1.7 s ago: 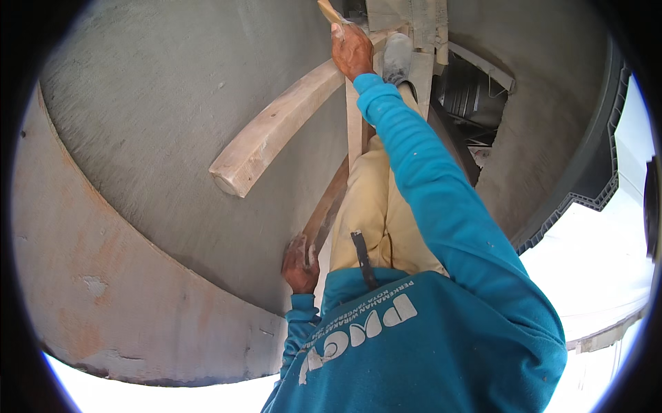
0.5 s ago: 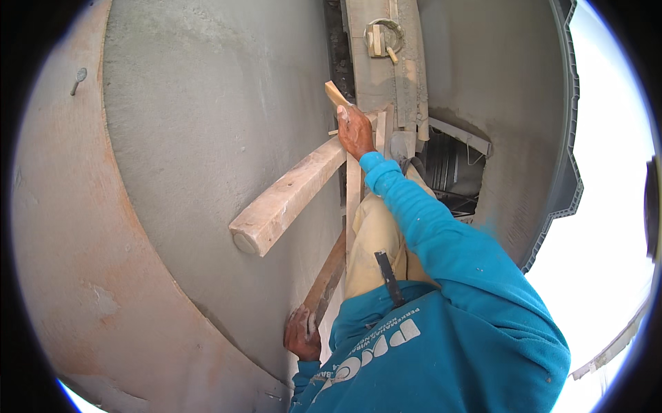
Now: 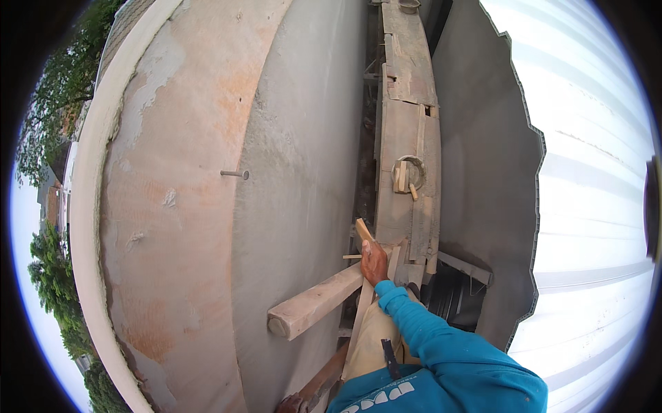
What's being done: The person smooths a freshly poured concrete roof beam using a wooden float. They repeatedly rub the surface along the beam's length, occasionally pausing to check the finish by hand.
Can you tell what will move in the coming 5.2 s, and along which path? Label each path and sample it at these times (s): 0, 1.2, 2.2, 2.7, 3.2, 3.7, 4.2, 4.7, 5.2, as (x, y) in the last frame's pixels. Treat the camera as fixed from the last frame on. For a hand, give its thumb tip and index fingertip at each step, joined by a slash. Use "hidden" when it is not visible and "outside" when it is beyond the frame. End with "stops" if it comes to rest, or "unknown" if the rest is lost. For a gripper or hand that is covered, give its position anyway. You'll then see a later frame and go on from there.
tan flat smoothing float pad: (363, 230) (358, 232) (359, 251) (375, 206) (391, 161) (377, 134) (371, 135) (446, 145) (389, 265)
left hand: (306, 398)/(302, 394) (292, 409)/(291, 405) outside/(274, 406) outside/(236, 406) (265, 405)/(255, 411) (364, 367)/(356, 363) (383, 366)/(377, 364) (378, 374)/(372, 372) (367, 351)/(340, 350)
right hand: (365, 242)/(365, 250) (359, 245)/(360, 244) (362, 244)/(361, 239) (372, 215)/(377, 202) (377, 172)/(384, 164) (388, 150)/(383, 149) (383, 152)/(379, 149) (441, 158)/(446, 153) (396, 271)/(383, 259)

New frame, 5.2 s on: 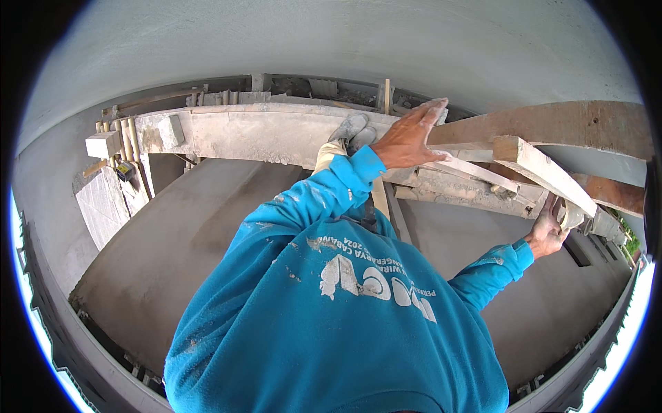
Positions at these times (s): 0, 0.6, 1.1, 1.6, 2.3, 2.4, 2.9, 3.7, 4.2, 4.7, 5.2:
tan flat smoothing float pad: (570, 215) (589, 206) (588, 225) (567, 260) (534, 291) (536, 292) (536, 287) (517, 325) (477, 376) (425, 339) (329, 258)
wooden ladder: (543, 176) (543, 176) (538, 181) (510, 210) (471, 225) (469, 227) (421, 210) (371, 226) (232, 243) (172, 194) (150, 168)
left hand: (445, 158)/(442, 101) (479, 171)/(476, 105) (419, 171)/(417, 112) (311, 121)/(306, 75) (366, 189)/(394, 110) (377, 207)/(408, 122) (382, 216)/(413, 121) (331, 231)/(356, 135) (165, 243)/(158, 127) (142, 202)/(127, 122) (117, 184)/(108, 120)
right hand: (568, 225)/(575, 209) (580, 209)/(580, 193) (579, 218)/(579, 211) (557, 260)/(560, 250) (532, 282)/(537, 266) (532, 281)/(536, 266) (527, 280)/(528, 270) (521, 303)/(529, 291) (490, 336)/(506, 321) (381, 264)/(413, 250) (309, 197)/(340, 180)

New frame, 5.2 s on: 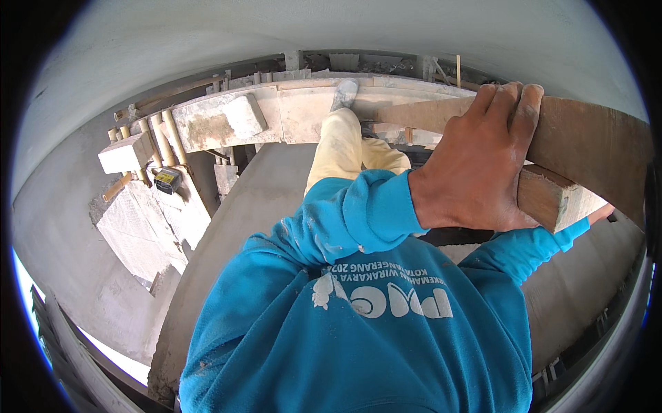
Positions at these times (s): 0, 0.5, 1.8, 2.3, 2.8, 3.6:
tan flat smoothing float pad: (614, 232) (604, 188) (546, 129) (519, 124) (520, 130) hidden
wooden ladder: (553, 186) (509, 143) (540, 94) stops
left hand: (529, 214)/(527, 86) (450, 144)/(419, 4) unknown
right hand: (597, 201)/(596, 188) (586, 156)/(583, 145) (557, 160)/(549, 142) (530, 144)/(523, 125) (529, 158)/(521, 137) unknown

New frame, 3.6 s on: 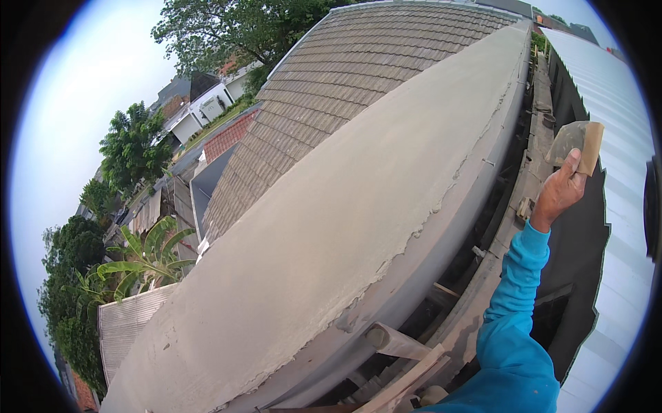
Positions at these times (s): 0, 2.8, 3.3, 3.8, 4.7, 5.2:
tan flat smoothing float pad: (575, 147) (429, 86) (427, 87) (436, 88) (488, 88) (322, 244)
left hand: outside outside/(180, 397) outside/(182, 382) outside/(183, 384) outside/(186, 381) outside/(190, 376)
right hand: (575, 149)/(577, 144) (448, 103)/(422, 78) (448, 109)/(424, 83) (455, 108)/(432, 83) (475, 90)/(470, 80) (314, 286)/(284, 251)

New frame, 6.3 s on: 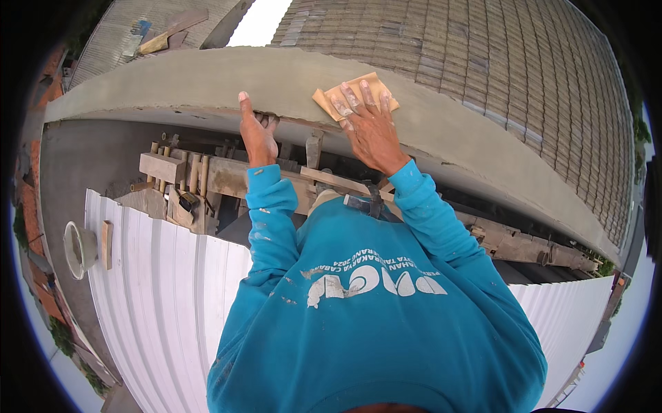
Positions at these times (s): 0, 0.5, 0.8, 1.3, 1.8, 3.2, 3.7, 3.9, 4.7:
tan flat smoothing float pad: (355, 99) (327, 97) (449, 145) (227, 77) (160, 87) (191, 68) (191, 82) (228, 75) (161, 86)
left hand: (240, 97)/(249, 100) (243, 93)/(249, 100) (219, 103)/(229, 102) (218, 114)/(240, 105) (221, 109)/(247, 98) (232, 107)/(247, 111) (236, 104)/(248, 108) (243, 99)/(254, 107) (256, 96)/(254, 109)
right hand: (364, 122)/(355, 100) (337, 122)/(320, 103) (449, 166)/(430, 143) (234, 95)/(214, 91) (171, 96)/(158, 95) (192, 80)/(177, 80) (204, 90)/(183, 92) (239, 85)/(213, 85) (167, 92)/(152, 98)

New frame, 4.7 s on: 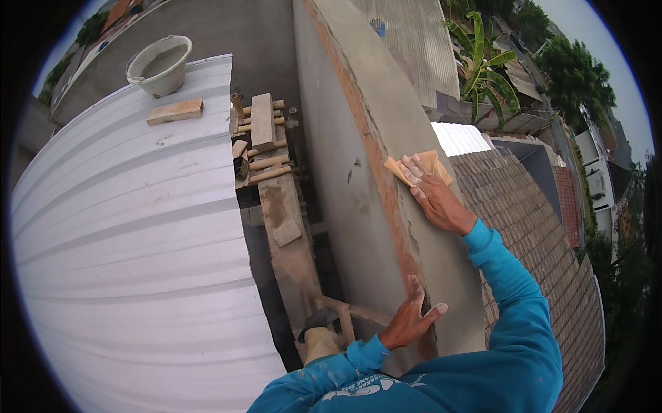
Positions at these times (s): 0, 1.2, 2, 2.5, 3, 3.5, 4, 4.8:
tan flat smoothing float pad: (418, 170) (446, 311) (480, 308) (463, 407) (453, 368) (450, 353) outside (444, 337)
left hand: (443, 308)/(414, 283) (409, 282)/(413, 265) (421, 273)/(411, 249) (419, 273)/(409, 250) unknown
right hand: (413, 182)/(400, 159) (437, 329)/(431, 308) (462, 320)/(473, 300) (450, 408)/(463, 395) (437, 381)/(445, 365) (429, 360)/(447, 343) outside/(450, 408) (421, 347)/(439, 332)

